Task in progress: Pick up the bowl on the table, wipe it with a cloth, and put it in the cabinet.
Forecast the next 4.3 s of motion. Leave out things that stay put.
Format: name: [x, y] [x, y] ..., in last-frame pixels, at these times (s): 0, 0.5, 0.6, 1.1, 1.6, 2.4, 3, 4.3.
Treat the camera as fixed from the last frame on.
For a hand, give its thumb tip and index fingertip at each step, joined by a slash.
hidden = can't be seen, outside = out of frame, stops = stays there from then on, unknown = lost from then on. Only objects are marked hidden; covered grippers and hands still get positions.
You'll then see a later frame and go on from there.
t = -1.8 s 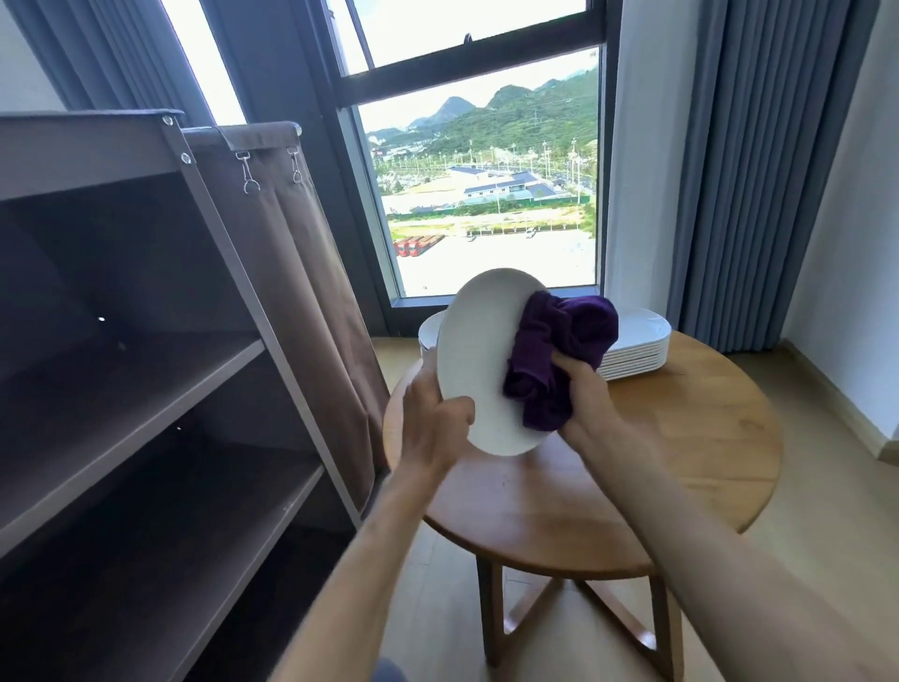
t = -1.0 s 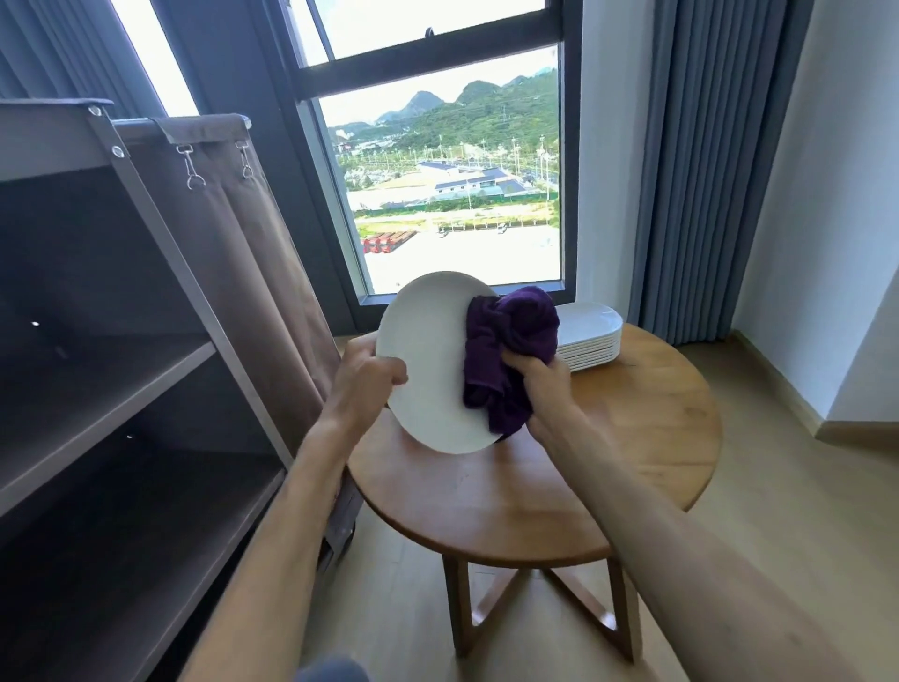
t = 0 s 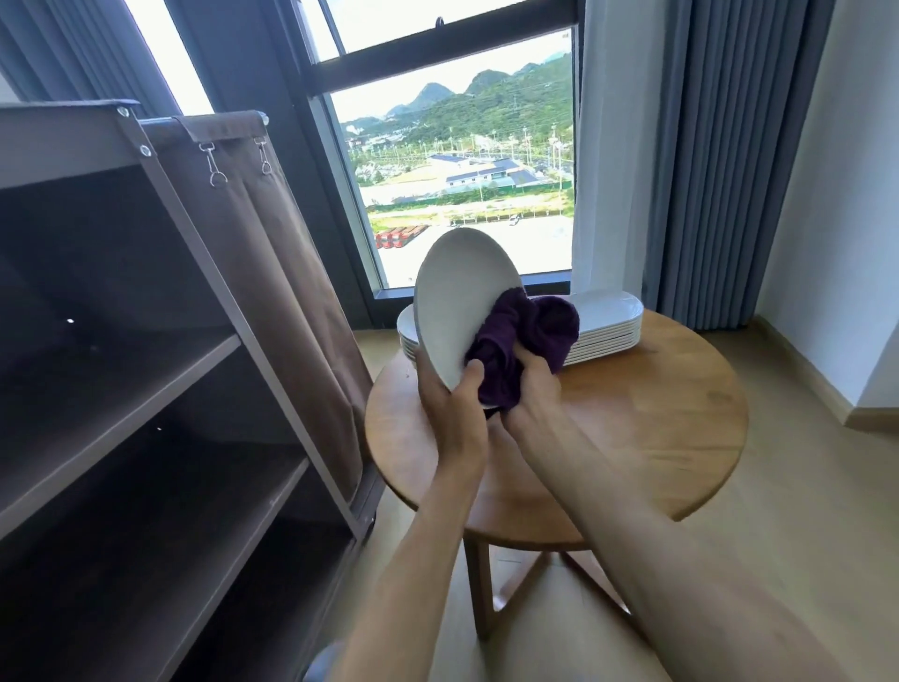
white round shallow bowl: [469, 312] [491, 375] [493, 363] [475, 322] [481, 358] [456, 334] [427, 338] [465, 348]
purple cloth: [520, 342] [516, 309] [506, 294] [448, 341] [514, 361] [481, 384] [552, 417] [549, 410]
left hand: [482, 370]/[449, 328] [461, 384]/[454, 375] [461, 343]/[468, 352] [411, 298]/[451, 315] [470, 324]/[464, 345] [423, 308]/[434, 323] [405, 386]/[402, 351] [465, 356]/[394, 330]
right hand: [497, 348]/[505, 342] [507, 317]/[525, 294] [493, 304]/[522, 264] [438, 366]/[446, 341] [510, 357]/[521, 347] [494, 385]/[482, 383] [539, 419]/[549, 379] [534, 327]/[507, 330]

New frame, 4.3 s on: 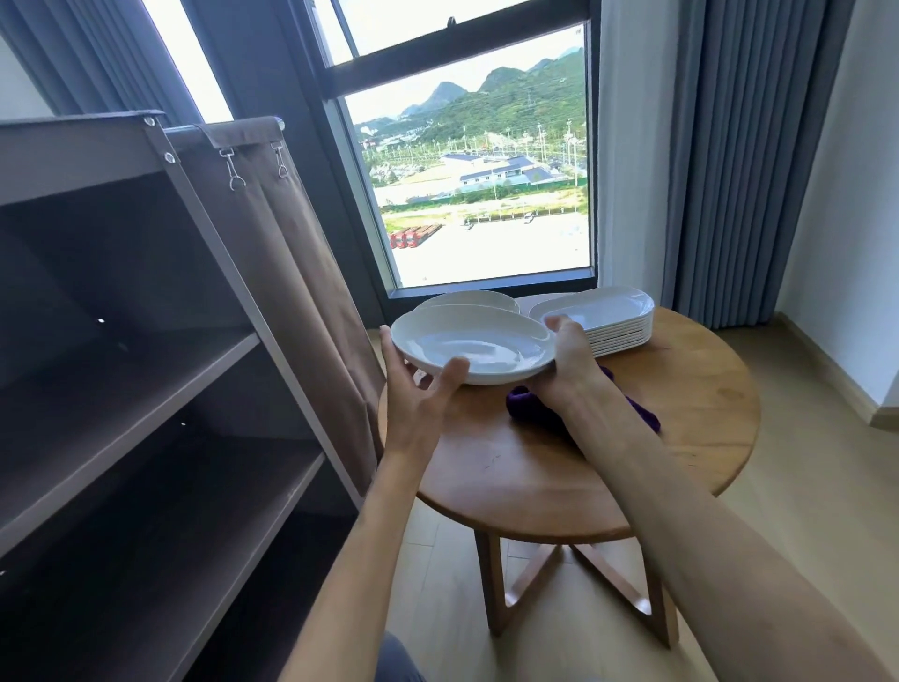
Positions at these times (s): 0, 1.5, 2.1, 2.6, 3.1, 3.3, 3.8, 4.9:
white round shallow bowl: [472, 345] outside outside outside outside outside outside hidden
left hand: [471, 352]/[403, 328] outside outside outside outside outside [177, 357]/[145, 332] [471, 352]/[447, 344]
right hand: [541, 324]/[515, 327] [60, 376]/[44, 402] outside outside outside outside [239, 305]/[235, 298] [523, 366]/[541, 367]

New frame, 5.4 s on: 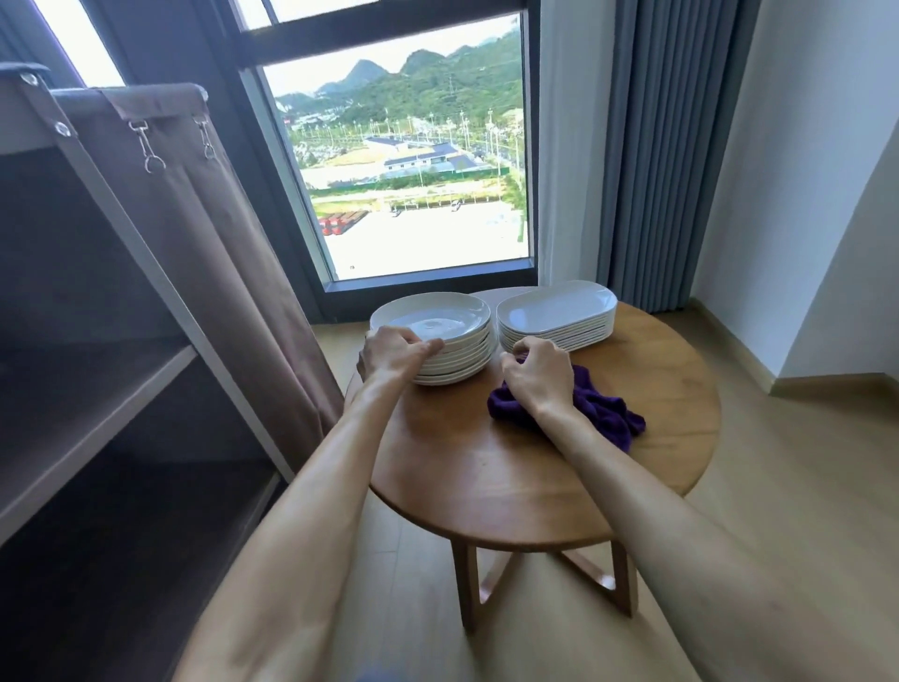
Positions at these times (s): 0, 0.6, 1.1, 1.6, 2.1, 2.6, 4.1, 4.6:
white round shallow bowl: [431, 318] [427, 315] [429, 320] [437, 318] [427, 315] [415, 354] [399, 345] [416, 360]
purple cloth: [579, 408] [579, 408] [579, 408] [579, 408] [579, 408] [544, 413] [470, 380] [487, 351]
left hand: [440, 337]/[427, 351] [431, 325]/[416, 335] [430, 333]/[416, 343] [435, 345]/[389, 336] [367, 321]/[350, 314] [377, 409]/[382, 363] [422, 418]/[402, 392] [444, 418]/[405, 375]
right hand: [505, 352]/[511, 358] [476, 329]/[472, 338] [462, 332]/[468, 344] [485, 315]/[478, 321] [491, 305]/[471, 294] [515, 365]/[532, 368] [430, 393]/[459, 373] [460, 357]/[488, 344]

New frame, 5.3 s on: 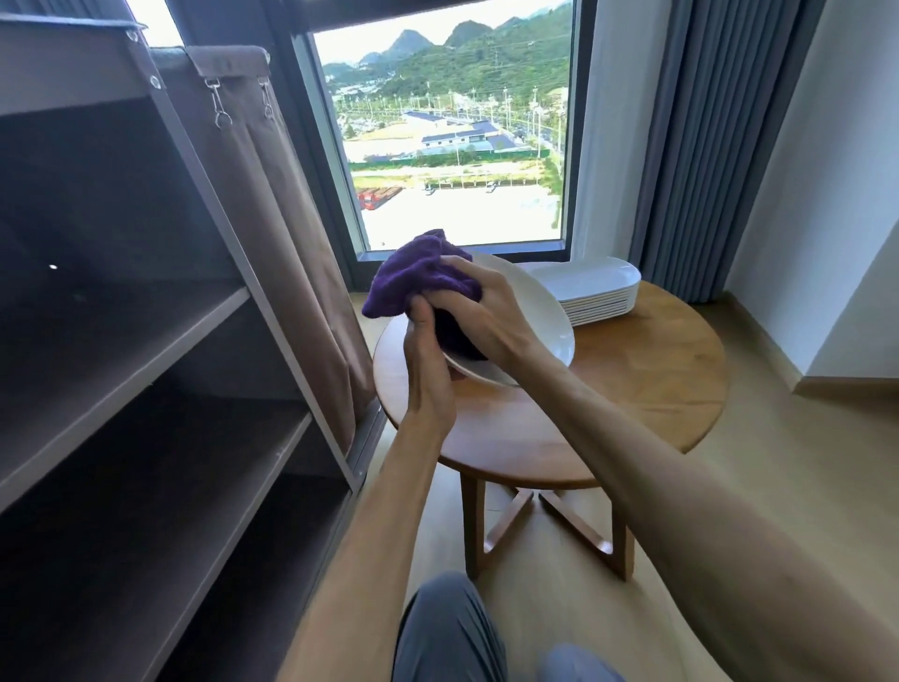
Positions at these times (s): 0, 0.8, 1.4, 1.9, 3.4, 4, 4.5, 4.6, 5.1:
white round shallow bowl: [496, 321] [475, 323] [491, 350] [511, 309] [480, 330] [472, 347] [445, 349] [452, 349] [447, 335]
purple cloth: [424, 285] [461, 353] [517, 353] [487, 317] [480, 342] [510, 381] [560, 333] [568, 351] [552, 380]
left hand: [420, 297]/[442, 283] [412, 320]/[458, 320] [473, 354]/[452, 324] [480, 288]/[473, 290] [475, 308]/[445, 309] [436, 348]/[440, 342] [415, 360]/[414, 344] [420, 361]/[418, 342] [432, 355]/[422, 335]
right hand: [424, 289]/[416, 281] [455, 349]/[459, 348] [532, 352]/[542, 343] [479, 321]/[479, 329] [454, 340]/[461, 345] [514, 379]/[517, 366] [591, 289]/[580, 307] [592, 318]/[592, 300] [507, 339]/[507, 329]

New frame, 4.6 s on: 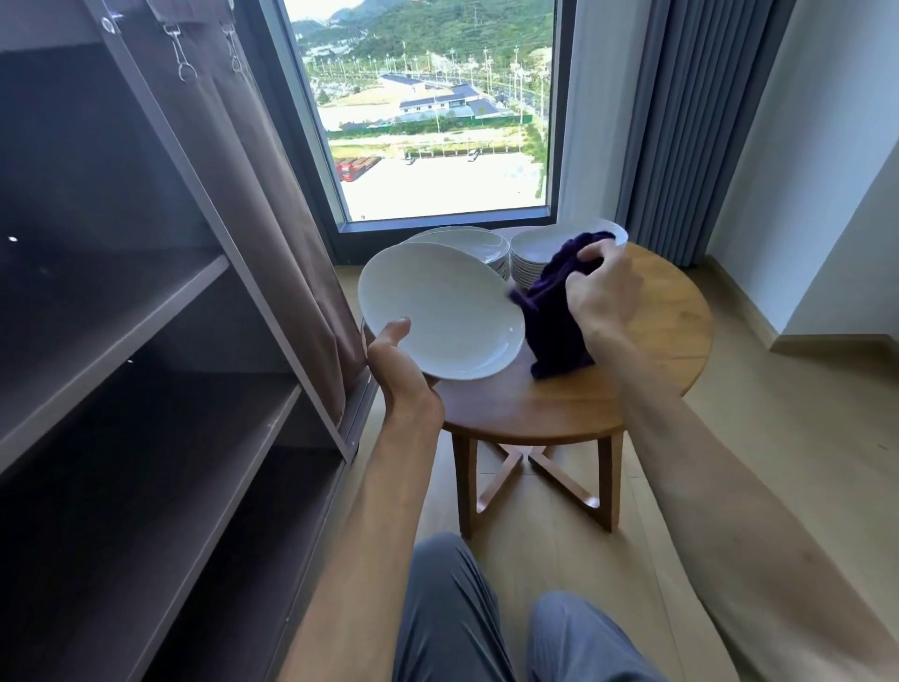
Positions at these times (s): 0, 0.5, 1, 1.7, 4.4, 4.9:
white round shallow bowl: [441, 311] [437, 296] [431, 291] [461, 294] [474, 309] [470, 324]
purple cloth: [558, 309] [542, 337] [513, 348] [501, 379] [547, 302] [514, 326]
left hand: [410, 323]/[407, 305] [421, 316]/[411, 297] [427, 325]/[414, 304] [449, 335]/[443, 302] [495, 278]/[501, 260] [476, 328]/[477, 293]
right hand: [580, 276]/[580, 259] [497, 298]/[496, 288] [504, 291]/[536, 312] [502, 335]/[517, 332] [495, 175]/[485, 222] [468, 200]/[464, 237]

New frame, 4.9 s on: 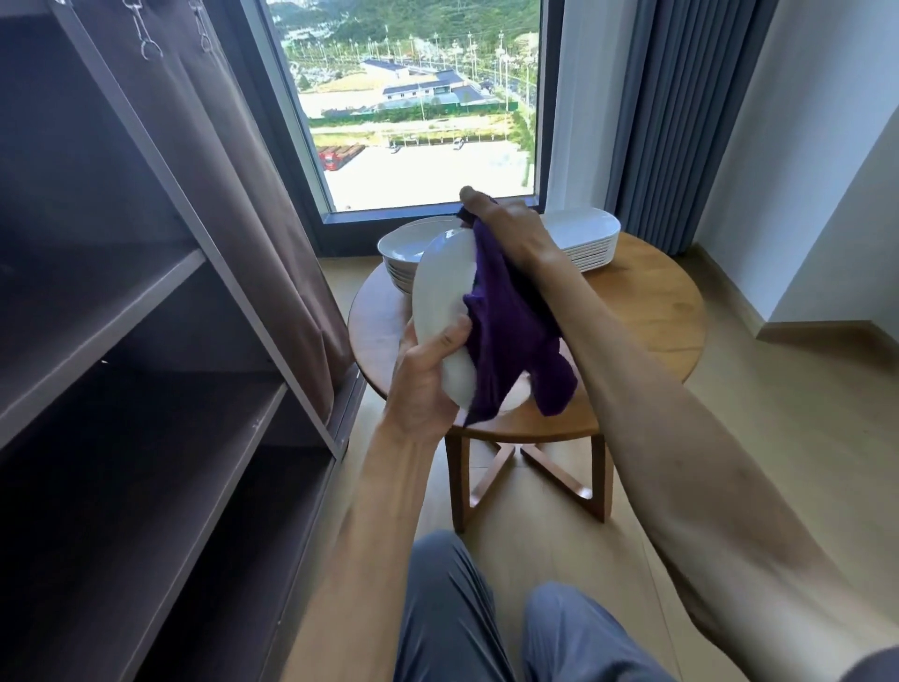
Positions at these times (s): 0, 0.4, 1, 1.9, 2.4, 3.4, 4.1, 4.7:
white round shallow bowl: [464, 321] [447, 306] [447, 272] [445, 282] [440, 264] [490, 302] [492, 310] [495, 314]
purple cloth: [508, 321] [512, 352] [528, 362] [513, 343] [499, 326] [481, 264] [491, 260] [544, 290]
left hand: [470, 325]/[470, 288] [456, 312]/[441, 274] [462, 261]/[464, 257] [471, 303]/[479, 291] [459, 269]/[482, 267] [485, 244]/[492, 249] [472, 258]/[479, 248] [496, 324]/[479, 268]
right hand: [458, 188]/[455, 228] [506, 224]/[490, 243] [488, 256]/[477, 236] [493, 215]/[484, 230] [472, 279]/[476, 281] [460, 216]/[455, 242] [484, 192]/[478, 220] [567, 246]/[573, 267]

